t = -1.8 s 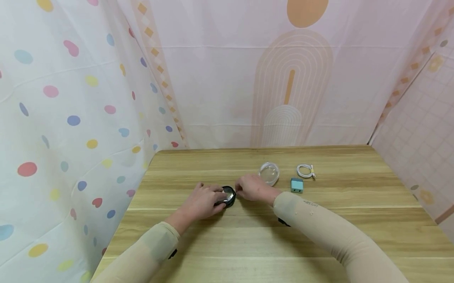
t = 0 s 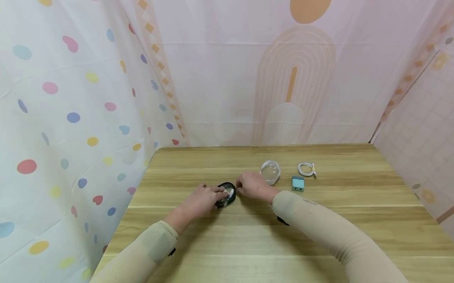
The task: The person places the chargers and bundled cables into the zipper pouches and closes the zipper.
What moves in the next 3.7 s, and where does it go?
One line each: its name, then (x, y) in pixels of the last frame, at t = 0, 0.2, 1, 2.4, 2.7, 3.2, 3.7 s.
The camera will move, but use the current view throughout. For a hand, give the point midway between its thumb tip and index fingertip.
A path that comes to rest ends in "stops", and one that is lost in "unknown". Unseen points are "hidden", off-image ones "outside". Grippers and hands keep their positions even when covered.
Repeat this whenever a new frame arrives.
black-rimmed clear zipper pouch: (223, 195) (224, 195) (225, 195) (225, 194) (225, 194) (224, 189) (222, 182)
left hand: (213, 201) (213, 201) (212, 202) (212, 200) (216, 200) (214, 195) (204, 185)
right hand: (228, 192) (228, 195) (228, 189) (228, 198) (229, 195) (237, 199) (253, 199)

